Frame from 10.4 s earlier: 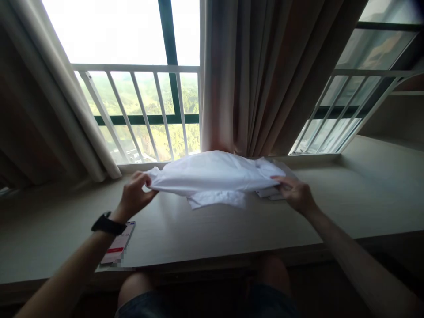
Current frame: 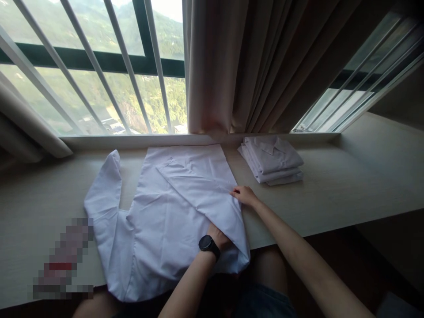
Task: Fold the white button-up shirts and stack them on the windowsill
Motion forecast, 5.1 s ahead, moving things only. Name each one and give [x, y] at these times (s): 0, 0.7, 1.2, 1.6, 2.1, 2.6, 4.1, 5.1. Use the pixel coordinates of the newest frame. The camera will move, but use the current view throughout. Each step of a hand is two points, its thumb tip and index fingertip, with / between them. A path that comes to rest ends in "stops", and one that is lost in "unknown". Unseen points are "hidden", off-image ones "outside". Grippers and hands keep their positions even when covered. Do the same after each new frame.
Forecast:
white button-up shirt: [182, 216] [180, 213] [182, 214] [182, 210] [188, 215] [186, 215] [180, 219] [174, 230]
right hand: [230, 192]/[232, 195] [179, 168]/[183, 169] [205, 172]/[207, 172] [234, 210]/[230, 202] [233, 215]/[230, 205] [232, 215]/[229, 207] [208, 234]/[203, 221] [179, 202]/[168, 209]

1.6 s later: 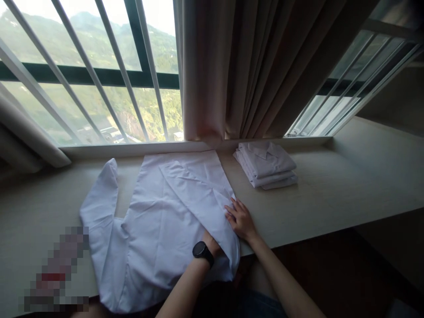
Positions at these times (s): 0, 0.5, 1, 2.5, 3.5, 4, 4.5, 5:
white button-up shirt: [178, 216] [182, 221] [181, 221] [175, 226] [166, 235] [172, 233] [179, 228] [180, 224]
right hand: [229, 215]/[225, 207] [228, 220]/[224, 210] [227, 221]/[224, 213] [203, 240]/[198, 227] [173, 208]/[162, 215] [184, 243]/[188, 236] [187, 263]/[183, 250] [192, 257]/[185, 253]

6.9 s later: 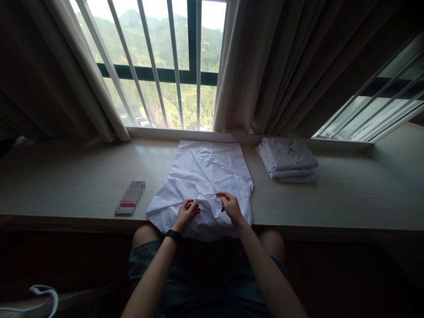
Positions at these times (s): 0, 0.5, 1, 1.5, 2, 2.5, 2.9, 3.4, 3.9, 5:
left hand: [198, 202]/[198, 203] [197, 209]/[196, 203] [205, 212]/[203, 201] [204, 214]/[208, 214] [205, 214]/[208, 214] [202, 214]/[207, 214] [202, 214]/[208, 212] [204, 212]/[208, 211] [204, 210]/[207, 210] [209, 205]/[215, 196]
right hand: [221, 197]/[216, 194] [210, 211]/[203, 205] [208, 205]/[207, 205] [212, 209]/[211, 206] [210, 213]/[207, 210] [208, 215]/[207, 212] [211, 214]/[206, 212] [213, 212]/[208, 212] [212, 211]/[208, 212] [218, 200]/[217, 200]

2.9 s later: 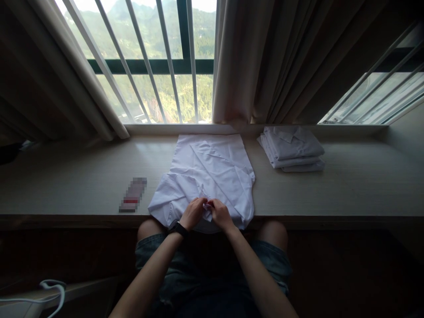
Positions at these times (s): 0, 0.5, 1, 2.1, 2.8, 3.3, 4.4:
left hand: [202, 207]/[209, 205] [205, 205]/[208, 204] [204, 204]/[207, 203] [208, 198]/[214, 189] [190, 183]/[187, 172] [172, 193]/[172, 186] [201, 200]/[201, 203]
right hand: [211, 207]/[207, 205] [213, 205]/[209, 205] [213, 204]/[208, 205] [217, 193]/[216, 193] [218, 156]/[218, 156] [217, 155]/[219, 156] [204, 200]/[203, 201]

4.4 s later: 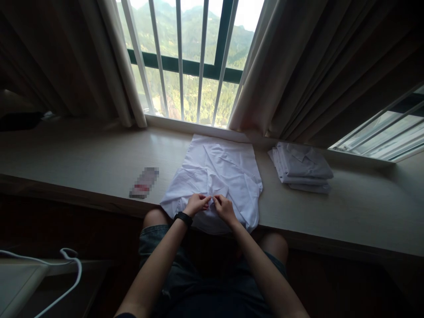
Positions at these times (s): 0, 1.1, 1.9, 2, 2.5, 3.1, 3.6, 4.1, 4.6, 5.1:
left hand: [210, 198]/[210, 201] [192, 194]/[188, 184] [192, 180]/[196, 172] [195, 175]/[199, 166] [189, 174]/[183, 175] [198, 194]/[198, 185] [205, 183]/[204, 174] [200, 180]/[200, 171] stops
right hand: [214, 198]/[212, 199] [238, 168]/[238, 164] [254, 127]/[252, 121] [253, 127]/[250, 122] [245, 120]/[247, 113] [233, 132]/[236, 125] [237, 130]/[240, 126] [215, 143]/[218, 139] [227, 145]/[227, 143] [214, 140]/[214, 142]

